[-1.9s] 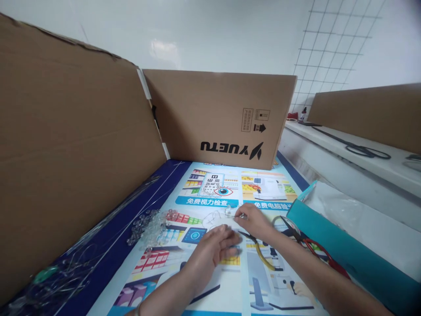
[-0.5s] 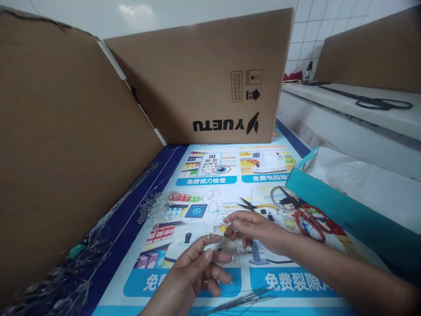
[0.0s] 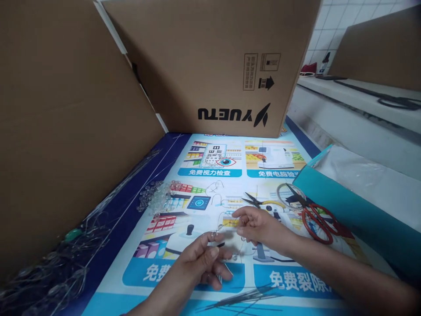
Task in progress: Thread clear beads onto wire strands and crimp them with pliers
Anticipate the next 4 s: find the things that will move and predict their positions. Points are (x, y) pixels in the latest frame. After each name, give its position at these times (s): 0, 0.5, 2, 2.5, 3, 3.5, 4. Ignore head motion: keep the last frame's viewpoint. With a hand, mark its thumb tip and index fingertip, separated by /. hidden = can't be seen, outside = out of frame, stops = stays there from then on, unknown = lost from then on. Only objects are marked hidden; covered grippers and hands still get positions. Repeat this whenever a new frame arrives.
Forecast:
wire loop with clear beads: (229, 240) (229, 244) (229, 240) (229, 244) (220, 248) (220, 246) (232, 229)
left hand: (222, 245)/(226, 238) (215, 244)/(216, 239) (232, 223)/(232, 228) (233, 228)/(231, 237) (228, 229)/(225, 240) (228, 228)/(229, 236) (236, 211)/(235, 219)
right hand: (238, 231)/(234, 218) (241, 229)/(234, 219) (241, 221)/(237, 216) (242, 220)/(237, 220) (236, 201)/(236, 202) (238, 198)/(231, 197) (259, 200)/(253, 201)

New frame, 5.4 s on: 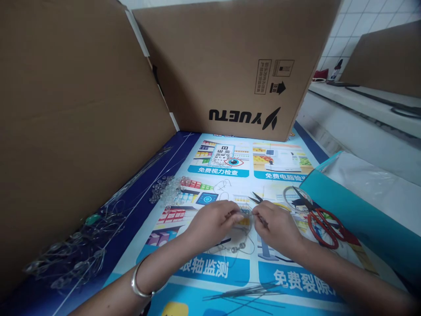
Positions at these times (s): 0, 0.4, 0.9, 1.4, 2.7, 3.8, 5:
short thin wire piece: (247, 212) (240, 210) (236, 206) (234, 207) (237, 216) (238, 210) (242, 213)
left hand: (240, 215)/(241, 215) (238, 212)/(237, 221) (234, 211)/(233, 218) (222, 211)/(222, 217) (230, 225)/(226, 226) (233, 226)/(239, 216) (243, 218)/(240, 227)
right hand: (258, 217)/(255, 217) (248, 217)/(242, 212) (242, 212)/(236, 214) (246, 209)/(245, 212) (247, 215)/(243, 218) stops

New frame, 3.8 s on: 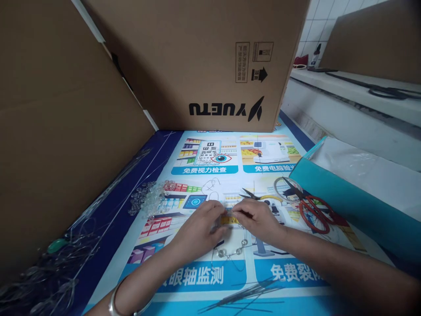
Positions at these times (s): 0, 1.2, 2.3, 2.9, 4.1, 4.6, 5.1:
yellow-handled pliers: (259, 198) (259, 198) (260, 197) (251, 220) stops
left hand: (225, 227)/(230, 216) (235, 218)/(232, 227) (228, 218)/(229, 227) (228, 215)/(231, 223) (230, 215)/(233, 220) stops
right hand: (236, 214)/(231, 216) (238, 214)/(233, 216) (266, 200)/(257, 192) (252, 226)/(253, 218) (249, 226)/(250, 220) stops

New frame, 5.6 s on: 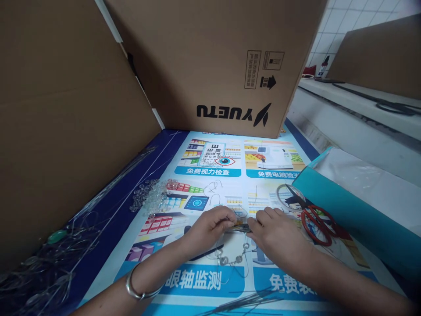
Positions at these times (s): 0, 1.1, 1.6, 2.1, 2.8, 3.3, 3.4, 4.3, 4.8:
yellow-handled pliers: (251, 229) (252, 229) (260, 222) (259, 225) (257, 228) (252, 229) stops
right hand: (251, 234)/(253, 228) (255, 235)/(256, 229) (261, 228)/(259, 222) (258, 228)/(258, 225) (257, 233)/(256, 228) (251, 234)/(251, 228) (251, 235)/(251, 229) (251, 238)/(252, 230) (253, 237)/(255, 230)

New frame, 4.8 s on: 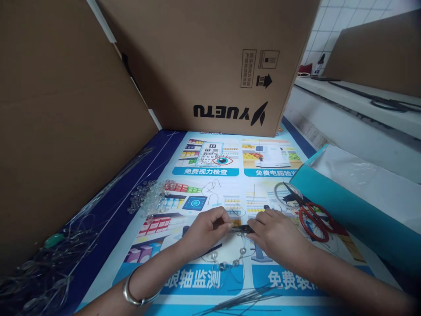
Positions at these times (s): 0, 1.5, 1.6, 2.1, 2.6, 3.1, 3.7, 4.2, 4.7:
right hand: (251, 235)/(253, 229) (259, 237)/(251, 229) (258, 237)/(251, 230) (253, 235)/(254, 232) (252, 237)/(254, 233) (255, 239)/(258, 233) (250, 241)/(254, 236) (252, 239)/(254, 237) (259, 242)/(255, 240)

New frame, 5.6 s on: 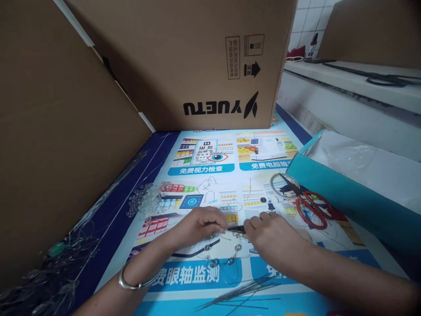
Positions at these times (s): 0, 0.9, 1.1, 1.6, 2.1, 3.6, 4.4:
yellow-handled pliers: (245, 230) (248, 230) (247, 230) (246, 230) (251, 223) (245, 229) (246, 228)
right hand: (257, 236)/(254, 235) (251, 235)/(255, 232) (250, 235)/(254, 232) (248, 234)/(251, 231) (253, 229)/(254, 222) (246, 235)/(249, 231) (247, 234)/(249, 230)

